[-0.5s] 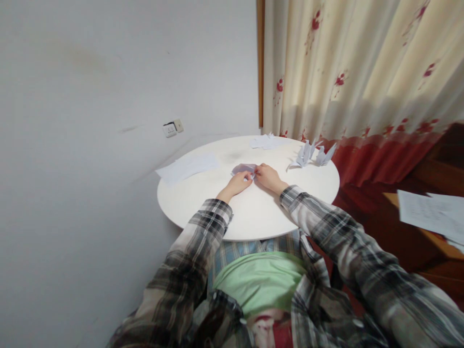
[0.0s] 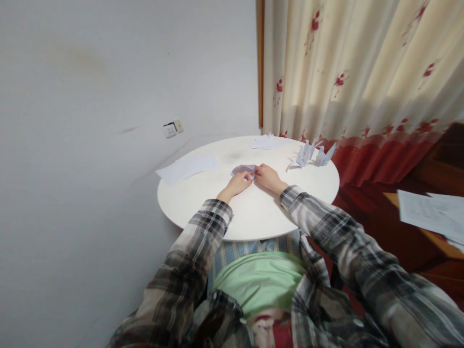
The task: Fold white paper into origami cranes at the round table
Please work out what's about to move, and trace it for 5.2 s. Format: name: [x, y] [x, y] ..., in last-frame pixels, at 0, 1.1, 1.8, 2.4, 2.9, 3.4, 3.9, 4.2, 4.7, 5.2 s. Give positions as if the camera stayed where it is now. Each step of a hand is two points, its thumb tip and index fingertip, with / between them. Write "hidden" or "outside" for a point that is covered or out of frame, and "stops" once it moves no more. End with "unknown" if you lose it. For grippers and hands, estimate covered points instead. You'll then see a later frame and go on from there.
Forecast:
left hand: [251, 181]/[250, 183] [251, 180]/[250, 182] [251, 180]/[250, 182] [251, 180]/[252, 179] [252, 181]/[257, 175] stops

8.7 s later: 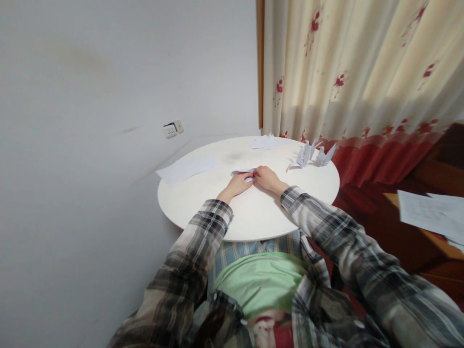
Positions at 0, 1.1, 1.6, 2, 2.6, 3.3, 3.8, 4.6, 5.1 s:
right hand: [257, 175]/[254, 176] [257, 175]/[254, 176] [256, 175]/[254, 176] [256, 175]/[253, 176] [256, 176]/[254, 176] [256, 175]/[252, 170] [256, 173]/[255, 163] [257, 171]/[254, 167] [261, 173]/[254, 170]

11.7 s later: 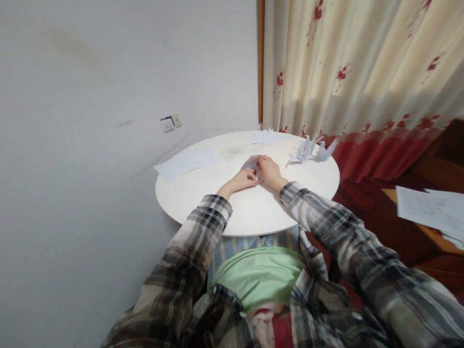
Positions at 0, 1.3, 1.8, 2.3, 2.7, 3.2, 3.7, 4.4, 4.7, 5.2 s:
left hand: [259, 183]/[254, 186] [258, 180]/[252, 182] [259, 183]/[252, 181] [258, 185]/[252, 182] [259, 181]/[252, 180] [257, 175]/[254, 176] [254, 174]/[252, 178] [253, 175]/[251, 177] [255, 175]/[251, 174] [252, 170]/[250, 172]

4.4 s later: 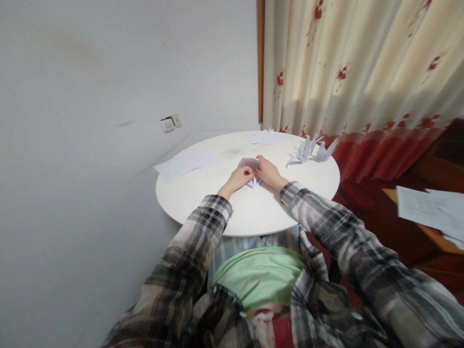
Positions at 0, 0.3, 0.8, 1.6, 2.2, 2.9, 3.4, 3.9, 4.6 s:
partly folded white origami paper: [250, 165] [250, 166] [248, 169] [249, 170] [249, 168] [247, 167] [247, 170] [246, 170] [244, 174]
right hand: [257, 168]/[256, 160] [257, 168]/[255, 161] [257, 165]/[253, 161] [255, 173]/[252, 163] [258, 172]/[254, 164] [258, 171]/[255, 163] [257, 174]/[254, 163] [253, 179]/[250, 167] [250, 185]/[248, 172]

